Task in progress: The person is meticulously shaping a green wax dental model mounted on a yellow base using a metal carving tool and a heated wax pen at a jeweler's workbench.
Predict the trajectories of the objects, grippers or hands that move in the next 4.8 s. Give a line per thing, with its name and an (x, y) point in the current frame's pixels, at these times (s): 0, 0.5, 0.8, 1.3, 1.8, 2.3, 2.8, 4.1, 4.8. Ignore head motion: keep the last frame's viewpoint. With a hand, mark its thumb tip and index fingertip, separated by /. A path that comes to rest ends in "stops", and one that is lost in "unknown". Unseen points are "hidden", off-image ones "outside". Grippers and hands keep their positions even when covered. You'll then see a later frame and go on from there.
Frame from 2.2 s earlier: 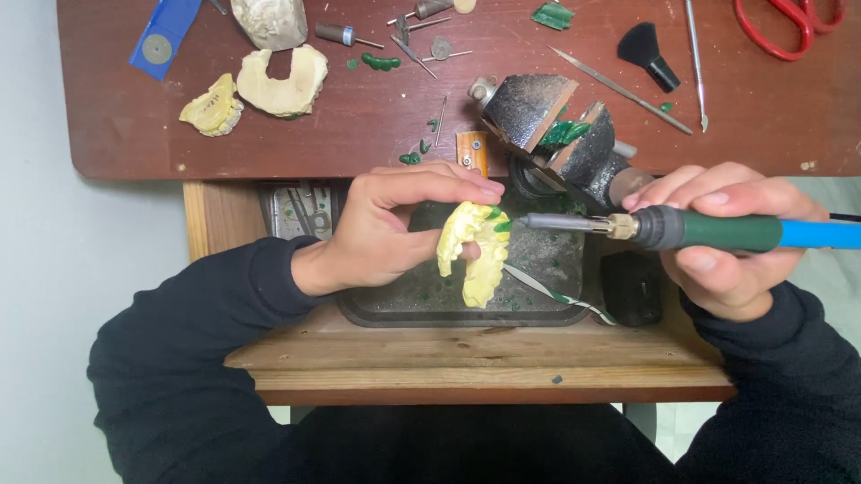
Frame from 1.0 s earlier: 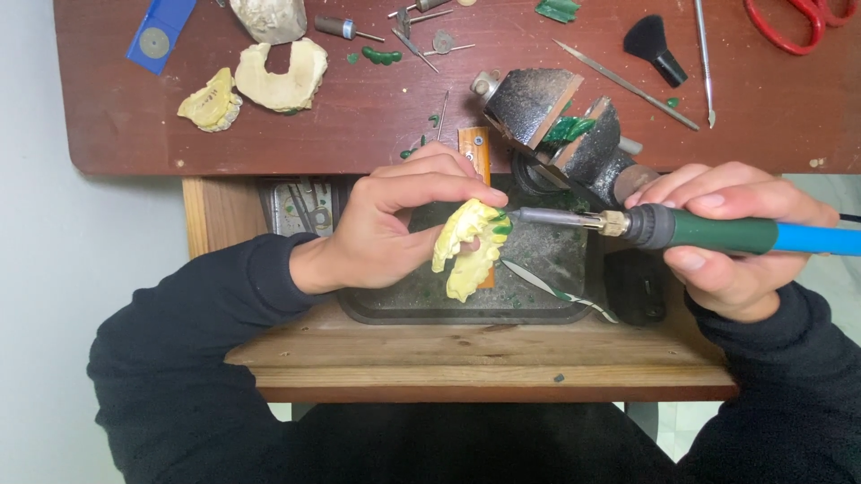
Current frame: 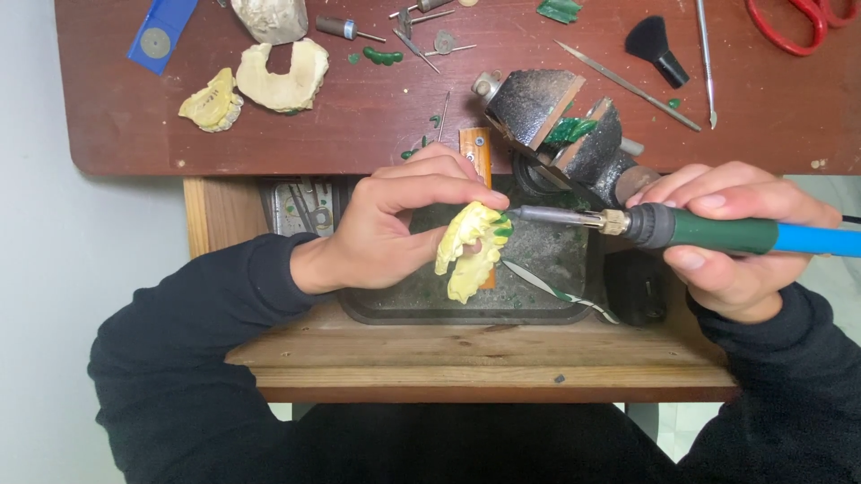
yellow dental model with green wax teeth: (478, 246) (477, 247) (473, 254) (472, 260) (487, 214) (496, 213) (483, 206) (498, 227) (499, 227)
green and blue heated wax pen: (697, 230) (697, 230) (720, 229) (762, 220) (750, 196) (749, 194) (755, 202) (685, 224) (687, 225)
left hand: (483, 242)/(500, 202) (483, 239)/(499, 202) (477, 240)/(496, 210) (472, 240)/(487, 219) (476, 224)/(482, 167) (488, 216)/(498, 163) (476, 201)/(487, 164) (489, 230)/(495, 179) (491, 230)/(494, 178)
right hand: (669, 249)/(700, 206) (670, 250)/(699, 207) (703, 253)/(731, 209) (744, 246)/(776, 199) (743, 211)/(781, 178) (741, 211)/(778, 180) (750, 220)/(787, 186) (662, 242)/(692, 204) (663, 242)/(692, 207)

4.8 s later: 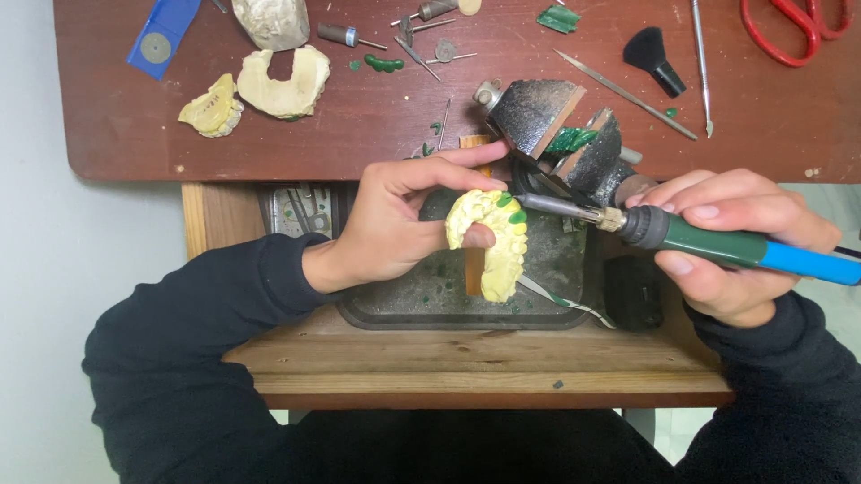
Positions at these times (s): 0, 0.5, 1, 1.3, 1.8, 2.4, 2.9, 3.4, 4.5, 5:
yellow dental model with green wax teeth: (500, 235) (501, 236) (501, 235) (500, 234) (497, 229) (492, 220) (484, 206) (496, 212) (498, 214) (494, 207)
green and blue heated wax pen: (686, 234) (689, 235) (688, 236) (688, 235) (736, 228) (744, 207) (747, 208) (696, 222) (693, 224) (701, 223)
left hand: (492, 238)/(495, 187) (491, 238)/(497, 187) (491, 237)/(497, 188) (491, 235)/(497, 187) (488, 227)/(496, 182) (485, 219)/(498, 171) (473, 193)/(497, 161) (487, 196)/(507, 164) (493, 200)/(512, 169) (487, 195)/(512, 161)
right hand: (662, 250)/(691, 217) (666, 253)/(695, 219) (664, 252)/(693, 219) (666, 254)/(695, 221) (719, 250)/(756, 213) (734, 222)/(770, 193) (733, 224)/(771, 196) (675, 236)/(707, 202) (668, 241)/(705, 206) (675, 240)/(712, 206)

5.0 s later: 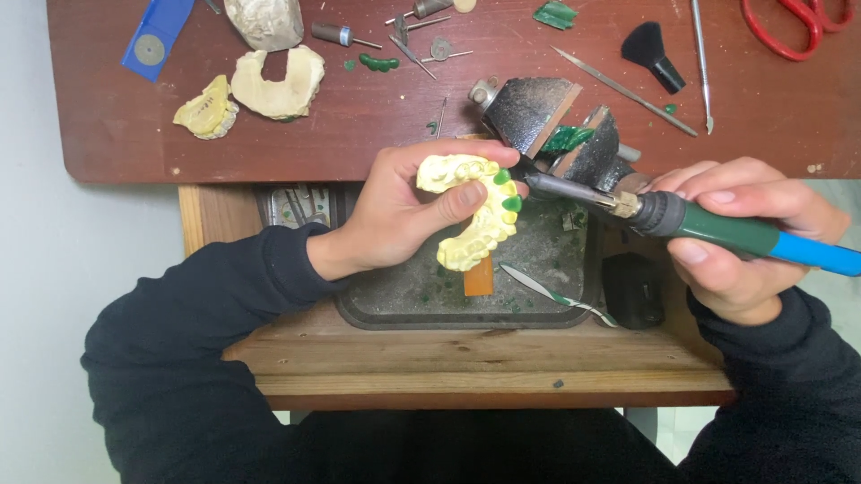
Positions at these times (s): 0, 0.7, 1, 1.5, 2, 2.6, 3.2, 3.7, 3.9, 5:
yellow dental model with green wax teeth: (490, 207) (490, 208) (490, 208) (493, 214) (495, 217) (497, 219) (497, 220) (498, 221) (499, 224) (501, 236)
left hand: (483, 196)/(508, 161) (485, 191)/(505, 167) (484, 193)/(507, 165) (489, 199)/(507, 170) (491, 206)/(505, 170) (491, 207)/(505, 172) (492, 210)/(505, 175) (492, 214)/(504, 175) (492, 222)/(504, 179) (499, 246)/(506, 188)

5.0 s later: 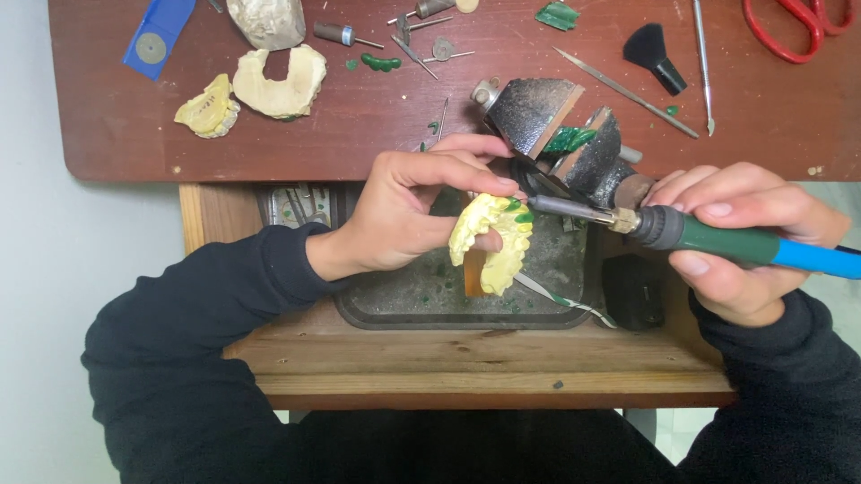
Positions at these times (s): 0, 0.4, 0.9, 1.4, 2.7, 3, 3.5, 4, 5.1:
yellow dental model with green wax teeth: (502, 237) (501, 236) (497, 226) (500, 217) (504, 218) stops
green and blue heated wax pen: (701, 234) (700, 232) (726, 225) (708, 226) (696, 224) stops
left hand: (500, 247)/(507, 189) (499, 248)/(507, 190) (491, 228)/(504, 180) (491, 209)/(502, 168) (495, 216)/(503, 168) stops
right hand: (679, 252)/(709, 218) (678, 250)/(708, 216) (715, 243)/(733, 203) (687, 242)/(717, 208) (671, 244)/(707, 212) stops

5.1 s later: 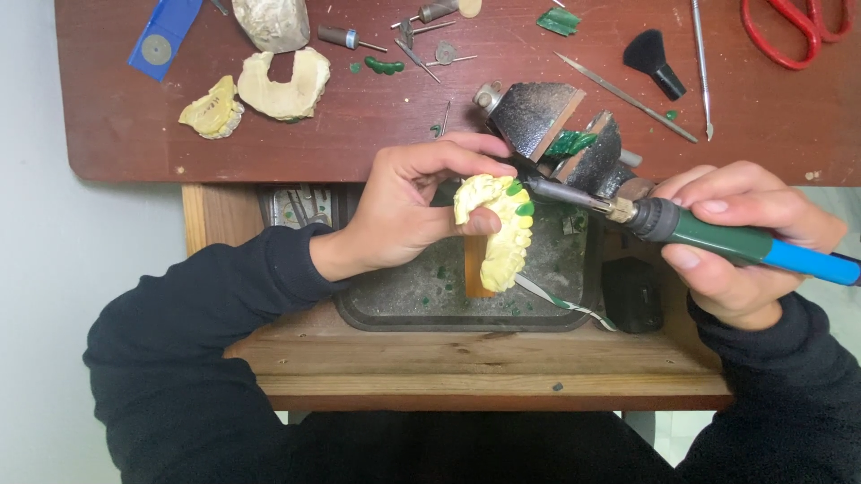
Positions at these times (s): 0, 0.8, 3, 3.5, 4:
yellow dental model with green wax teeth: (507, 225) (507, 223) (478, 210) stops
left hand: (499, 219)/(506, 175) (498, 218)/(505, 173) (479, 196)/(505, 143) (482, 207)/(508, 159) (480, 204)/(507, 155)

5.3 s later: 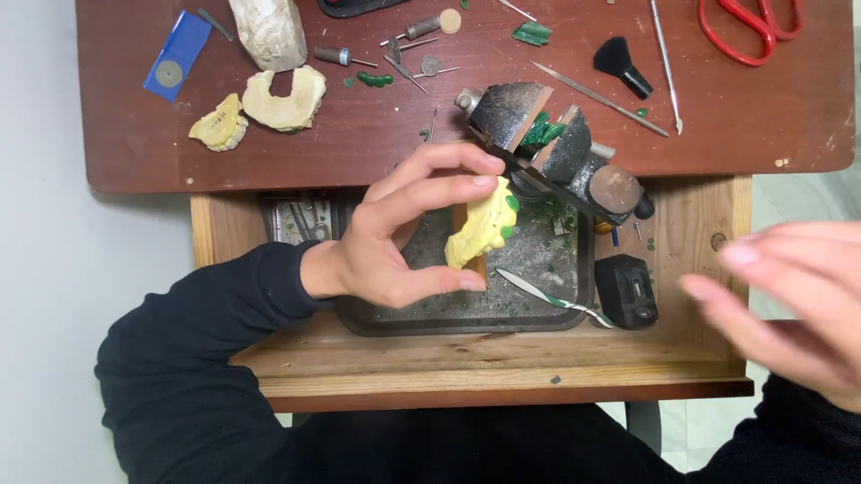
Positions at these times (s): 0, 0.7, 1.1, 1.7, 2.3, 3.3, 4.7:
yellow dental model with green wax teeth: (486, 225) (485, 269) (485, 252) (474, 258) (478, 250) (471, 231) (448, 246)
slim silver carving tool: (666, 60) (666, 60) (666, 60) (666, 60) (666, 60) (676, 50) (612, 258)
left hand: (484, 283)/(485, 184) (477, 352)/(506, 238) (484, 296)/(511, 220) (478, 298)/(513, 208) (471, 331)/(498, 220) (464, 229)/(467, 185) (446, 223)/(469, 187)
right hand: (692, 288)/(735, 246) (542, 288)/(515, 257) (521, 264)/(512, 242) (525, 263)/(496, 244) (504, 236)/(512, 223) (656, 43)/(696, 11) (540, 269)/(568, 253)

